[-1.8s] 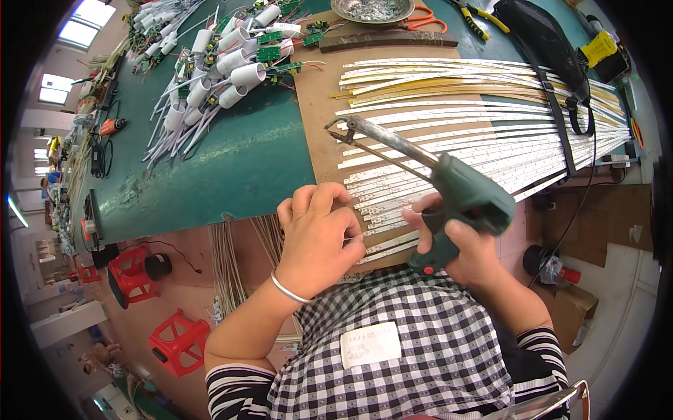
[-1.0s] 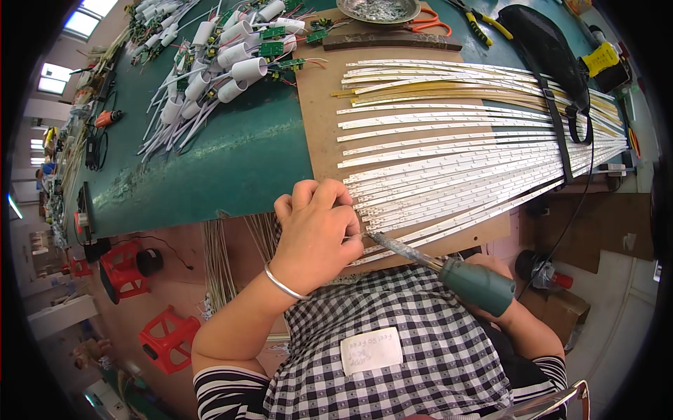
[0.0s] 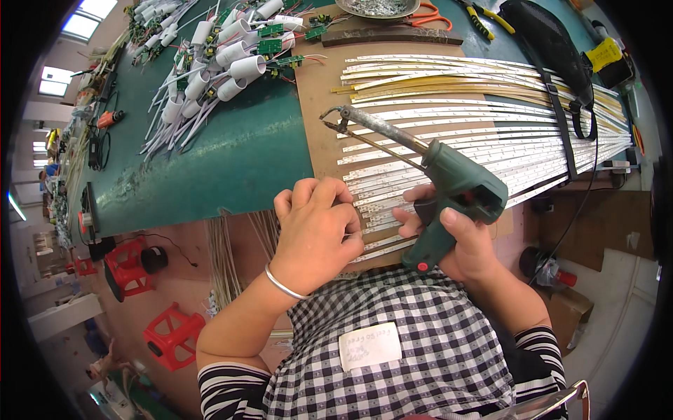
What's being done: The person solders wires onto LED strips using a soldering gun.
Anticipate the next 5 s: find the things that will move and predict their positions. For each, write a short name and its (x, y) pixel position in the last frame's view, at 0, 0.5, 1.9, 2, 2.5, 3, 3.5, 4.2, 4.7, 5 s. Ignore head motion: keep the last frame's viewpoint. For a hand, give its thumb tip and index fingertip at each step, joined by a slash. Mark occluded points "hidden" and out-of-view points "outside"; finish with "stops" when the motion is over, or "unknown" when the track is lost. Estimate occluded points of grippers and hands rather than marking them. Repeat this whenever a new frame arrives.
green soldering gun: (454, 181) (454, 183) (452, 181) (452, 182) (451, 181) (451, 180) (472, 190) (476, 279) (473, 278) (508, 263)
right hand: (445, 214)/(423, 173) (442, 216)/(418, 180) (437, 214)/(421, 180) (439, 213)/(420, 180) (440, 212)/(419, 179) (440, 212)/(419, 182) (451, 224)/(435, 183) (458, 300)/(464, 269) (455, 294)/(459, 271) (482, 275)/(474, 257)

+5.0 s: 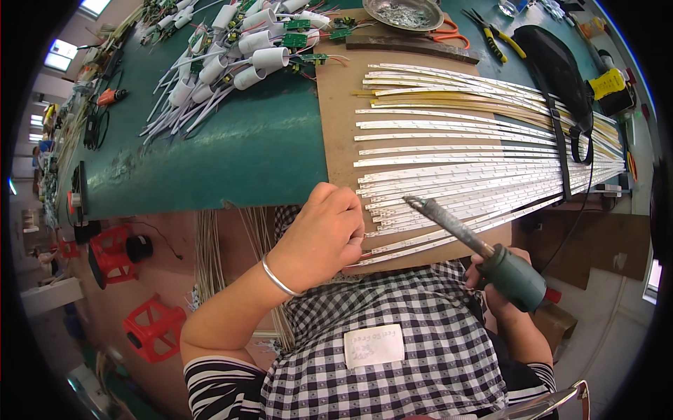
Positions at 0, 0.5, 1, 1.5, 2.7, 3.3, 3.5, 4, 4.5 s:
green soldering gun: (507, 273) (536, 237) (531, 230) (528, 230) (526, 227) (527, 229) (527, 229) (468, 237) (451, 241)
LED driver board with white cap and wires: (272, 59) (272, 59) (272, 59) (307, 56) (307, 150) (285, 208) (283, 213) (288, 231) (292, 230)
left hand: (355, 240)/(354, 236) (351, 239)/(351, 234) (348, 199)/(343, 189) (329, 66)/(331, 60) (359, 207)/(364, 202) (358, 235)/(364, 229) (355, 241)/(365, 234) (348, 261)/(361, 253) (352, 260)/(364, 248)
right hand: (482, 283)/(474, 266) (519, 260)/(501, 227) (517, 248)/(503, 220) (515, 248)/(498, 219) (512, 250)/(495, 214) (510, 251)/(492, 219) (509, 252)/(490, 221) (454, 278)/(434, 211) (426, 275)/(425, 223)

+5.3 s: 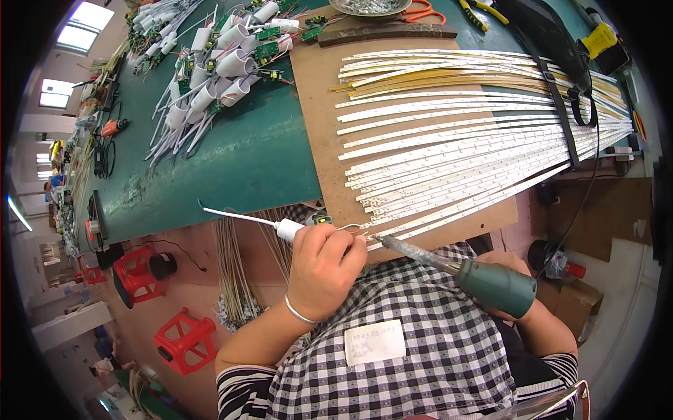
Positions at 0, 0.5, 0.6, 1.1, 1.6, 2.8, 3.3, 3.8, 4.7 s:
green soldering gun: (485, 282) (473, 277) (473, 277) (477, 281) (472, 280) (478, 279) (501, 254) (482, 189) (478, 193)
right hand: (469, 300)/(472, 268) (462, 294)/(462, 269) (464, 293)/(463, 272) (462, 300)/(465, 268) (460, 298)/(465, 265) (464, 297)/(468, 262) (483, 280)/(474, 244) (476, 223)/(445, 166) (466, 226)/(439, 175)

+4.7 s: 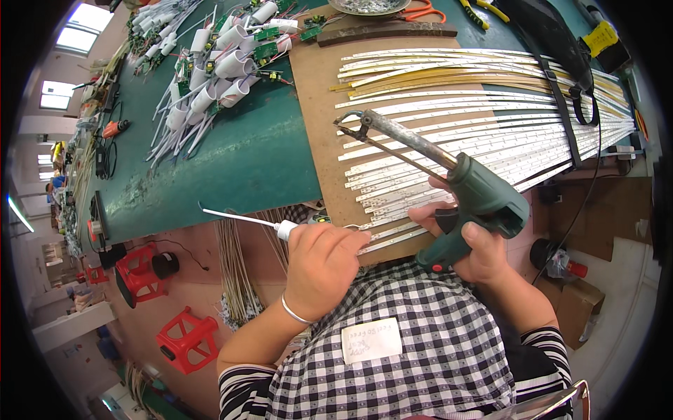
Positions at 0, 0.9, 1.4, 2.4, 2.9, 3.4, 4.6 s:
green soldering gun: (480, 193) (474, 191) (489, 207) (487, 273) (535, 239) (546, 194) (458, 51)
left hand: (348, 249)/(362, 238) (353, 248)/(351, 244) (354, 245)/(354, 241) (354, 244)/(357, 242) (355, 246)/(357, 242) (355, 246)/(356, 242) (327, 230)/(324, 223)
right hand: (466, 226)/(440, 175) (462, 225)/(434, 178) (474, 243)/(444, 193) (470, 294)/(472, 270) (506, 273)/(495, 237) (538, 215)/(516, 187) (438, 42)/(405, 41)

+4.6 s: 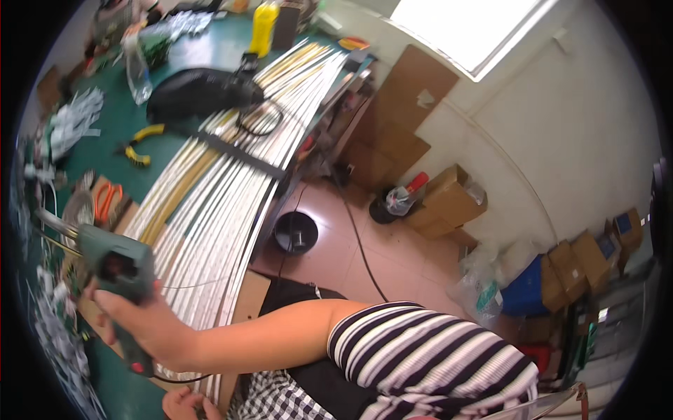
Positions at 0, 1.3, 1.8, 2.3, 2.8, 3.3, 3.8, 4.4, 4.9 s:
green soldering gun: (114, 262) (260, 241) (268, 276) (308, 311) (310, 314) (309, 326) stops
LED driver board with white cap and wires: hidden (54, 322) (146, 400) (156, 403) (156, 401) stops
left hand: (204, 401)/(197, 400) (83, 316)/(78, 314) (198, 396)/(194, 387) (212, 391)/(204, 388) (212, 393)/(206, 388) (210, 388)/(205, 388) stops
right hand: (96, 287)/(95, 289) (266, 275)/(245, 252) (273, 311)/(253, 293) (317, 340)/(290, 311) (318, 337)/(296, 317) (314, 349)/(285, 328) (315, 353)/(288, 332) (320, 353)/(289, 329) (321, 351)/(291, 326)

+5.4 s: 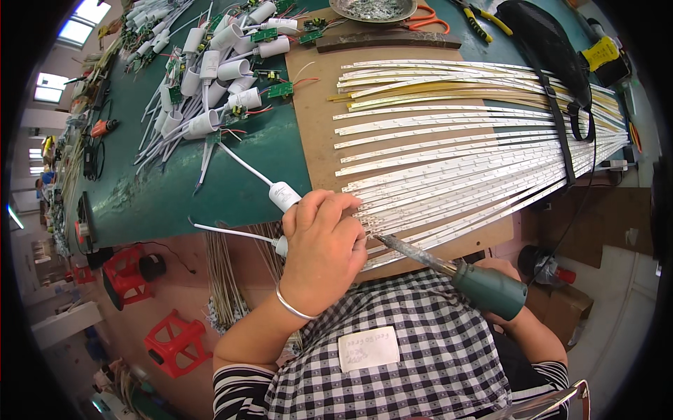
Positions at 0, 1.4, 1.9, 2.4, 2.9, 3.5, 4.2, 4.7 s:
green soldering gun: (482, 287) (498, 184) (491, 183) stops
right hand: (461, 310)/(471, 269) (495, 207)/(467, 171) (485, 207)/(455, 178) (481, 208)/(455, 178) (477, 210)/(453, 178) (475, 209)/(452, 176) (477, 208)/(453, 178) (478, 207)/(448, 188)

